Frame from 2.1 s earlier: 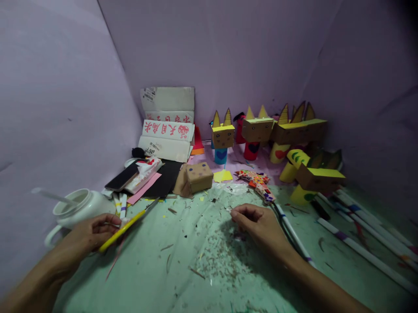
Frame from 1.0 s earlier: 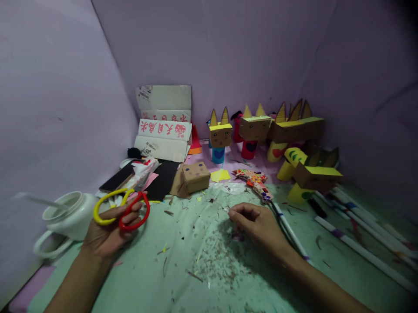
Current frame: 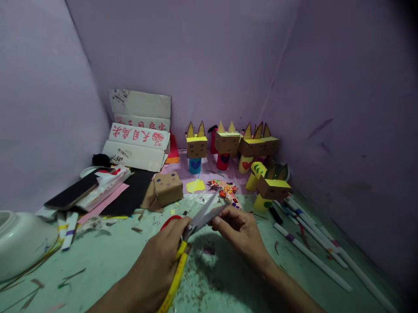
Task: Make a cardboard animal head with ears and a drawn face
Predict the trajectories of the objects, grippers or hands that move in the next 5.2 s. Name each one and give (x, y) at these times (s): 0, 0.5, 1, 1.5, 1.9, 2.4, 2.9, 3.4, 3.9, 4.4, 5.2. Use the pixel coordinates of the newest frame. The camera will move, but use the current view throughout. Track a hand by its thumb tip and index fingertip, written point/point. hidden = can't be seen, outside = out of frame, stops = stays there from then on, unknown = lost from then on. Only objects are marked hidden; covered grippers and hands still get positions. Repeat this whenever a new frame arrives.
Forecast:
scissors with red and yellow handles: (185, 242) (171, 234) (171, 231) (170, 231) (170, 229) (171, 228) (163, 222) stops
tiny sticker: (197, 235) (194, 243) (194, 243) (198, 237) (200, 235) (193, 244) (182, 237) hidden hidden hidden hidden
left hand: (191, 244)/(195, 228) (192, 245)/(183, 224) (187, 240)/(183, 224) (187, 234)/(183, 229) (189, 244)/(182, 225) (191, 243)/(181, 221) (183, 233)/(174, 216) (182, 230)/(173, 214) stops
right hand: (211, 220)/(210, 223) (195, 241)/(197, 248) (196, 243)/(197, 249) (198, 236)/(200, 241) (199, 234)/(203, 239) (193, 246)/(196, 250) (201, 234)/(192, 222) (194, 239)/(194, 229) (196, 240)/(193, 219) (198, 238)/(191, 223) (201, 230)/(193, 228)

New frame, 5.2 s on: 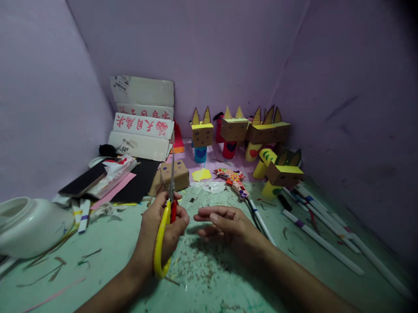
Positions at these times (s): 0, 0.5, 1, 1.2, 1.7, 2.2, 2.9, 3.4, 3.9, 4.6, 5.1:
scissors with red and yellow handles: (170, 205) (170, 205) (171, 206) (171, 206) (171, 206) (176, 211) (180, 213) (181, 216) (194, 232) stops
tiny sticker: hidden hidden hidden hidden hidden (196, 227) (199, 229) (209, 215) hidden hidden hidden
left hand: (190, 214)/(180, 199) (189, 214)/(180, 199) (189, 216)/(180, 200) (189, 216)/(180, 200) (189, 215)/(180, 199) (195, 224)/(186, 205) (199, 226)/(190, 207) (196, 214)/(192, 208) (190, 236)/(205, 210) (186, 239)/(203, 210) (186, 239)/(203, 211)
right hand: (209, 215)/(201, 214) (214, 224)/(202, 214) (209, 216)/(200, 215) (209, 220)/(200, 216) (208, 228)/(200, 195) (214, 205)/(205, 213) (197, 235)/(200, 229) (205, 218)/(209, 223) (220, 209)/(220, 209) (220, 215)/(220, 212) (221, 216)/(218, 213)

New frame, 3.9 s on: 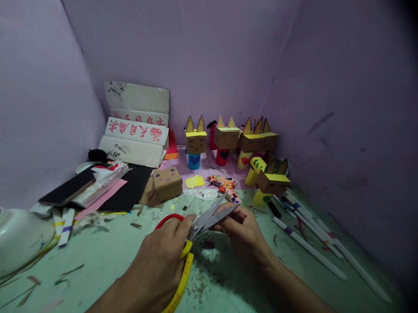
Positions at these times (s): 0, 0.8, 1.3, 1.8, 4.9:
left hand: (183, 247)/(199, 219) (179, 250)/(196, 219) (179, 250)/(196, 220) (185, 243)/(196, 234) unknown
right hand: (213, 217)/(214, 218) (213, 224)/(213, 221) (214, 225)/(212, 222) (211, 216)/(210, 219) (209, 223)/(209, 228)

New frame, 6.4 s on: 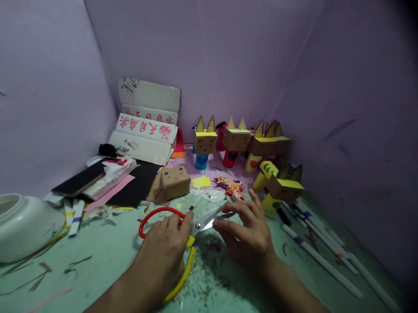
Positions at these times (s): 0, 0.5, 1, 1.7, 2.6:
scissors with red and yellow handles: (187, 235) (168, 240) (155, 240) stops
tiny sticker: hidden hidden (213, 223) (208, 225) (204, 236)
left hand: (168, 244)/(191, 214) (166, 247)/(176, 244) (161, 223)/(168, 223) (183, 218)/(187, 222) (194, 241)/(207, 243)
right hand: (224, 220)/(216, 226) (223, 218)/(232, 227) (215, 226)/(216, 227) (213, 225)/(210, 227) (206, 236)/(205, 246)

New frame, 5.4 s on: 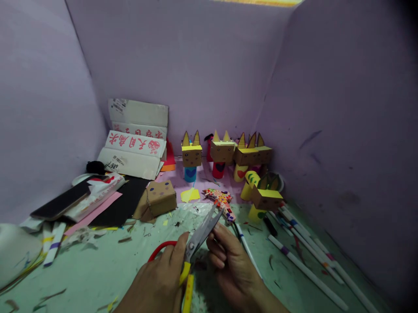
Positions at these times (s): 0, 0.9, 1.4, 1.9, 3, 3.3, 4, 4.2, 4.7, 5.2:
scissors with red and yellow handles: hidden (156, 242) (162, 240) (169, 248) (165, 247) (163, 242) (165, 235) (161, 232) (160, 230) (164, 237)
tiny sticker: hidden (190, 235) (183, 247) (182, 248) (181, 248) (181, 251) (181, 260) (182, 253) (182, 251) (185, 251)
right hand: (215, 222)/(214, 233) (194, 238)/(190, 241) (183, 245)/(183, 251) (182, 244)/(180, 249) (182, 250)/(175, 252) (186, 252)/(178, 245) (181, 261)/(177, 261) (182, 252)/(181, 253) (184, 247)/(180, 247) (185, 247)/(191, 246)

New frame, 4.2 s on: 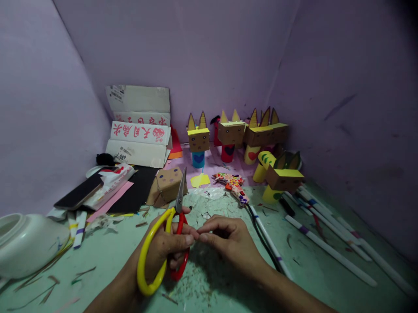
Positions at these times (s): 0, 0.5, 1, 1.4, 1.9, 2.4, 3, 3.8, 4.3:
scissors with red and yellow handles: (175, 217) (173, 215) (178, 220) (182, 224) (183, 230) (191, 236) (198, 242) (200, 245) (200, 245)
tiny sticker: (197, 235) (197, 233) (200, 233) (201, 235) (202, 234) (231, 209) stops
right hand: (197, 235)/(197, 235) (199, 230)/(195, 230) (201, 229)/(206, 228) (201, 230)/(211, 230) (203, 227)/(218, 226) (228, 201)/(244, 213) (230, 203)/(249, 215) (228, 205)/(251, 218) (228, 205)/(252, 218)

